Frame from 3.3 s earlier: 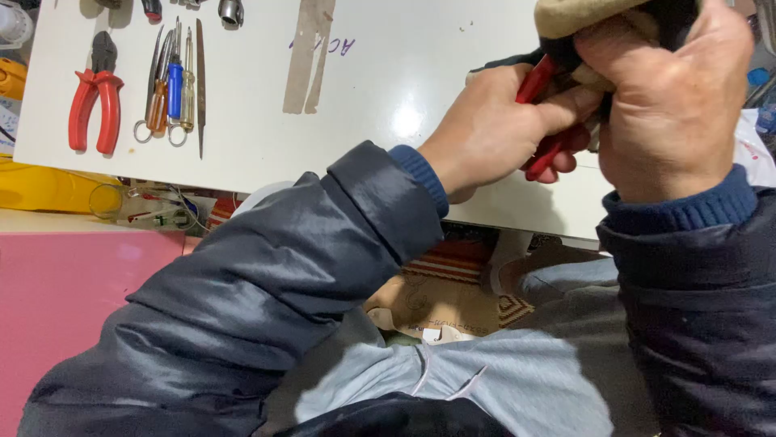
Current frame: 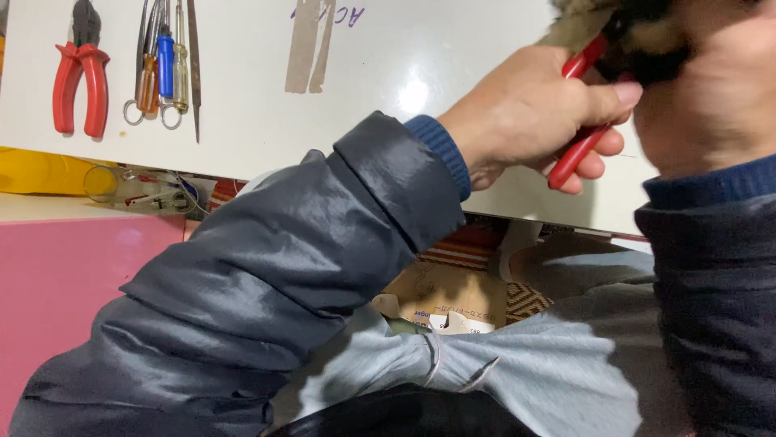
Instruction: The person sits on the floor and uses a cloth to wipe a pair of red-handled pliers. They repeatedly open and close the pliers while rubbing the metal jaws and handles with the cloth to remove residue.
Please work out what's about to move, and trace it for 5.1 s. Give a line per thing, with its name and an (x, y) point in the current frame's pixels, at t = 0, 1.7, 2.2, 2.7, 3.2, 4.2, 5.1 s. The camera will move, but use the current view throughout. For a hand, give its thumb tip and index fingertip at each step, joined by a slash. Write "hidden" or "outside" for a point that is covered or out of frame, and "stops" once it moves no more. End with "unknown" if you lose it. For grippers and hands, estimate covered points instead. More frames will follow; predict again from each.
red-handled wire stripper pliers: (603, 63) (596, 65) (594, 68) (615, 39) (609, 56) (605, 60) (615, 56)
black and beige striped cloth: (637, 34) hidden (654, 50) (685, 15) (720, 14) (692, 40) (718, 17)
left hand: (635, 89)/(615, 123) (602, 97)/(576, 116) (596, 99)/(568, 119) (660, 65)/(646, 102) (646, 92)/(630, 120) (597, 124)/(563, 114) (616, 112)/(605, 108)

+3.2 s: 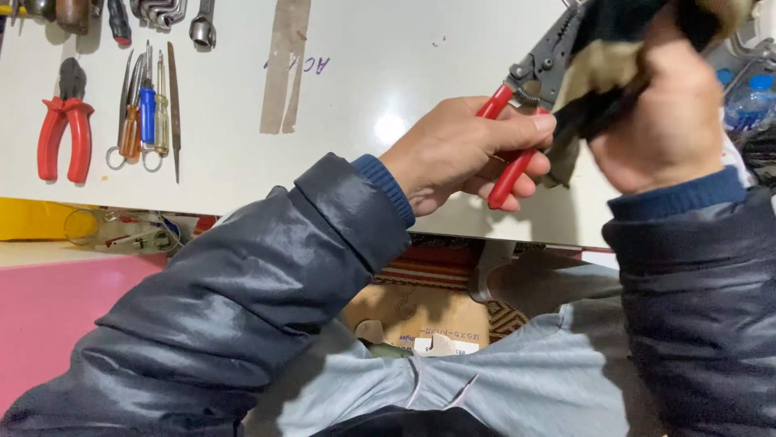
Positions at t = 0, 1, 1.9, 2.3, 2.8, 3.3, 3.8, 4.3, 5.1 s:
red-handled wire stripper pliers: (525, 97) (518, 101) (528, 98) (523, 85) (531, 98) (525, 121) (492, 105) (507, 124) (495, 94)
black and beige striped cloth: (612, 61) (594, 81) (607, 64) (609, 20) (630, 20) (610, 55) (627, 60) (582, 38) (575, 34)
left hand: (555, 125)/(552, 148) (520, 153)/(492, 145) (534, 143)/(527, 139) (523, 140)/(519, 127) (529, 155)/(538, 142) (525, 168)/(531, 157) (493, 152)/(501, 143) (509, 169)/(500, 159) (485, 138)/(471, 71)
right hand: (633, 14)/(638, 66) (604, 28)/(612, 29) (646, 16)/(623, 51) (616, 14)/outside (639, 0)/outside (625, 13)/outside (685, 16)/outside (573, 31)/(571, 5) (535, 25)/outside

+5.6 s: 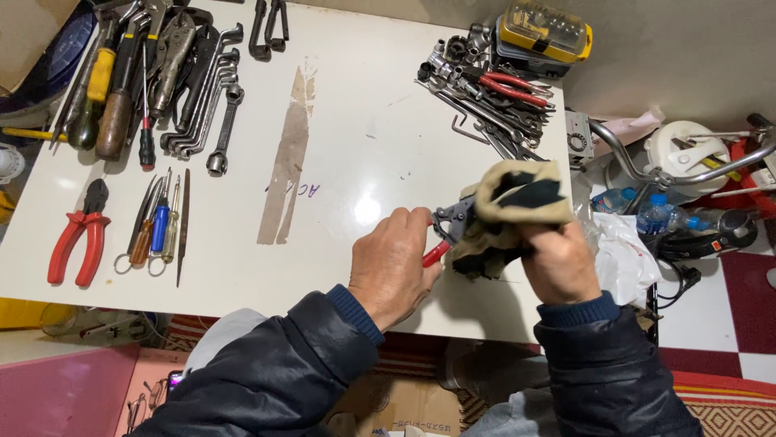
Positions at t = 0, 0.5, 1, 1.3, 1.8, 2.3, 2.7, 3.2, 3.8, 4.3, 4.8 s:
red-handled wire stripper pliers: (441, 231) (446, 244) (429, 256) (441, 239) (425, 261) (434, 255) (442, 250) (425, 260) (428, 244) (431, 230) (438, 237)
black and beige striped cloth: (509, 212) (500, 227) (470, 249) (511, 214) (469, 252) (459, 243) (478, 227) (456, 245) (456, 233) (510, 204) (516, 213)
left hand: (431, 267)/(425, 223) (432, 273)/(436, 227) (419, 271)/(432, 226) (423, 268)/(430, 224) (415, 267)/(424, 234) (408, 260)/(421, 232) (421, 273)/(426, 237) (410, 267)/(418, 231) (408, 255)/(414, 228) (419, 259)/(415, 221) (430, 267)/(420, 233)
right hand: (489, 200)/(486, 194) (497, 195)/(495, 193) (469, 235)/(462, 228) (517, 188)/(510, 191) (456, 237)/(453, 231) (459, 250)/(450, 232) (473, 218)/(465, 209) (453, 231)/(446, 219) (450, 235)/(449, 223) (496, 202)/(492, 199) (521, 191)/(513, 185)

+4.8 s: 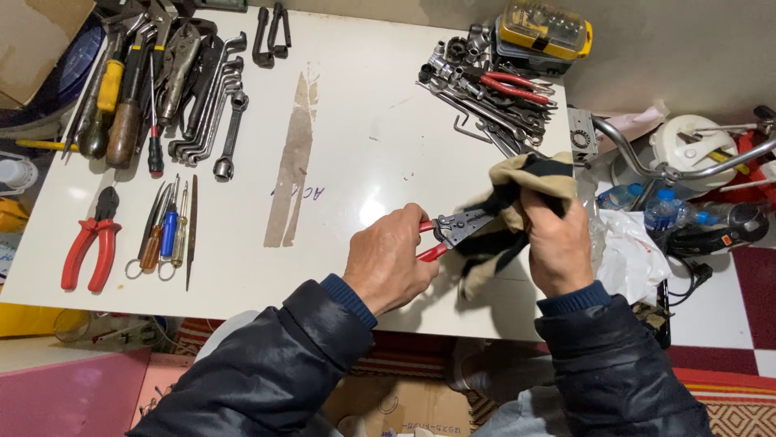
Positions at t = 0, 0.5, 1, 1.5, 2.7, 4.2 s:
red-handled wire stripper pliers: (439, 234) (456, 241) (461, 246) (463, 233) (431, 196) (447, 190)
black and beige striped cloth: (515, 209) (512, 220) (509, 222) (524, 196) (471, 216) (475, 240)
left hand: (431, 265)/(421, 231) (464, 271)/(456, 257) (470, 277)/(470, 274) (479, 251)/(482, 257) (430, 183)/(437, 219) (448, 210)/(457, 208)
right hand: (520, 187)/(511, 182) (511, 197)/(510, 165) (516, 188)/(500, 185) (524, 181)/(508, 173) (462, 219)/(443, 218) (472, 204)/(465, 183)

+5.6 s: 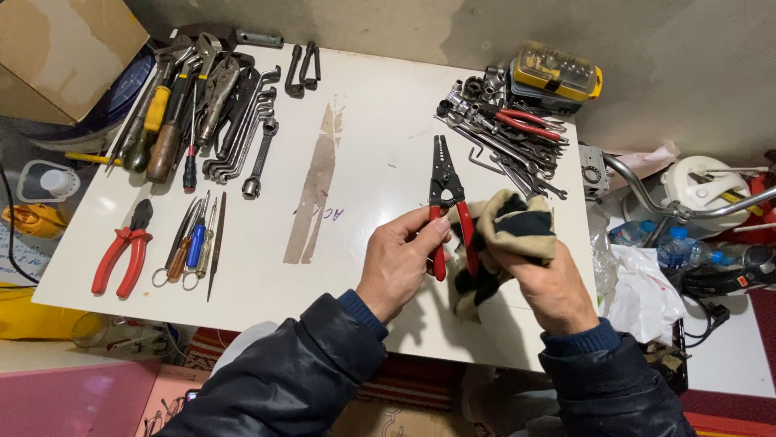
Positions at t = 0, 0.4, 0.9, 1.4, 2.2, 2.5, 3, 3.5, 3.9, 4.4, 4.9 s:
red-handled wire stripper pliers: (449, 204) (462, 221) (456, 218) (461, 219) (459, 208) (471, 227) (474, 228) (486, 237) (488, 247) (487, 257) (480, 254)
black and beige striped cloth: (503, 243) (492, 253) (487, 252) (492, 250) (492, 259) (512, 241) (519, 231) (518, 245) (518, 234) (518, 235) (518, 227)
left hand: (443, 221)/(449, 213) (462, 241)/(465, 230) (457, 233)/(456, 221) (455, 235)/(455, 219) (454, 225)/(456, 213) (475, 246)/(477, 229) (472, 247)/(475, 234) (479, 255)/(483, 241) (483, 263)/(487, 252) (479, 270)/(485, 264) (476, 267)/(482, 276)
right hand: (489, 250)/(488, 247) (473, 250)/(472, 243) (468, 256)/(468, 253) (468, 253)/(471, 236) (474, 252)/(475, 257) (485, 223)/(486, 226) (499, 225)/(502, 211) (508, 217)/(507, 209) (500, 221)/(508, 211) (512, 227)/(511, 209) (492, 236)/(501, 225)

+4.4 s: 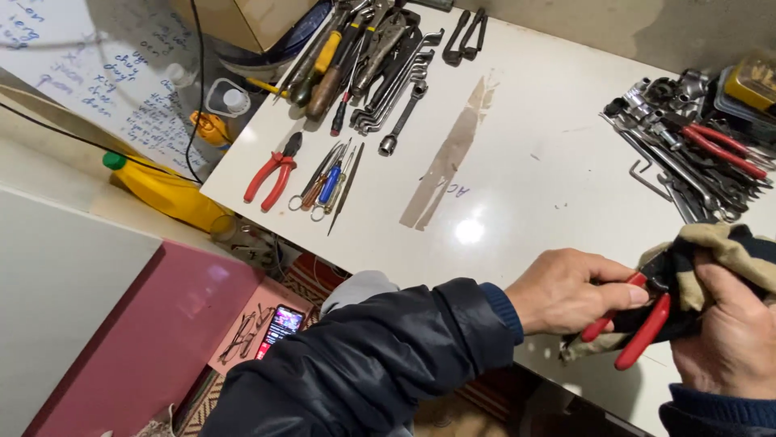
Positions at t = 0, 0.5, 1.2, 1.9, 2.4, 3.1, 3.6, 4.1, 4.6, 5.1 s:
red-handled wire stripper pliers: (652, 284) (649, 278) (649, 249) (648, 242) (638, 240) (628, 235) (632, 224) (622, 222) (622, 206) (599, 215)
black and beige striped cloth: (697, 273) (712, 263) (689, 274) (667, 290) (684, 277) (674, 274) (661, 293) (672, 276) (645, 300) (658, 290)
left hand: (641, 296)/(642, 292) (638, 290)/(641, 303) (639, 265)/(646, 260) (642, 262)/(641, 247) (633, 258)/(633, 243) (625, 252)/(625, 236) (624, 245)/(622, 227) (614, 240)/(614, 222) (609, 223)/(610, 211) (631, 232)/(602, 232)
right hand: (692, 261)/(700, 241) (668, 263)/(688, 255) (685, 263)/(678, 235) (677, 264)/(660, 243) (667, 259)/(665, 251) (645, 273)/(645, 268) (650, 272)/(658, 264) (638, 266)/(636, 264) (650, 275)/(662, 242) (620, 305)/(613, 306)

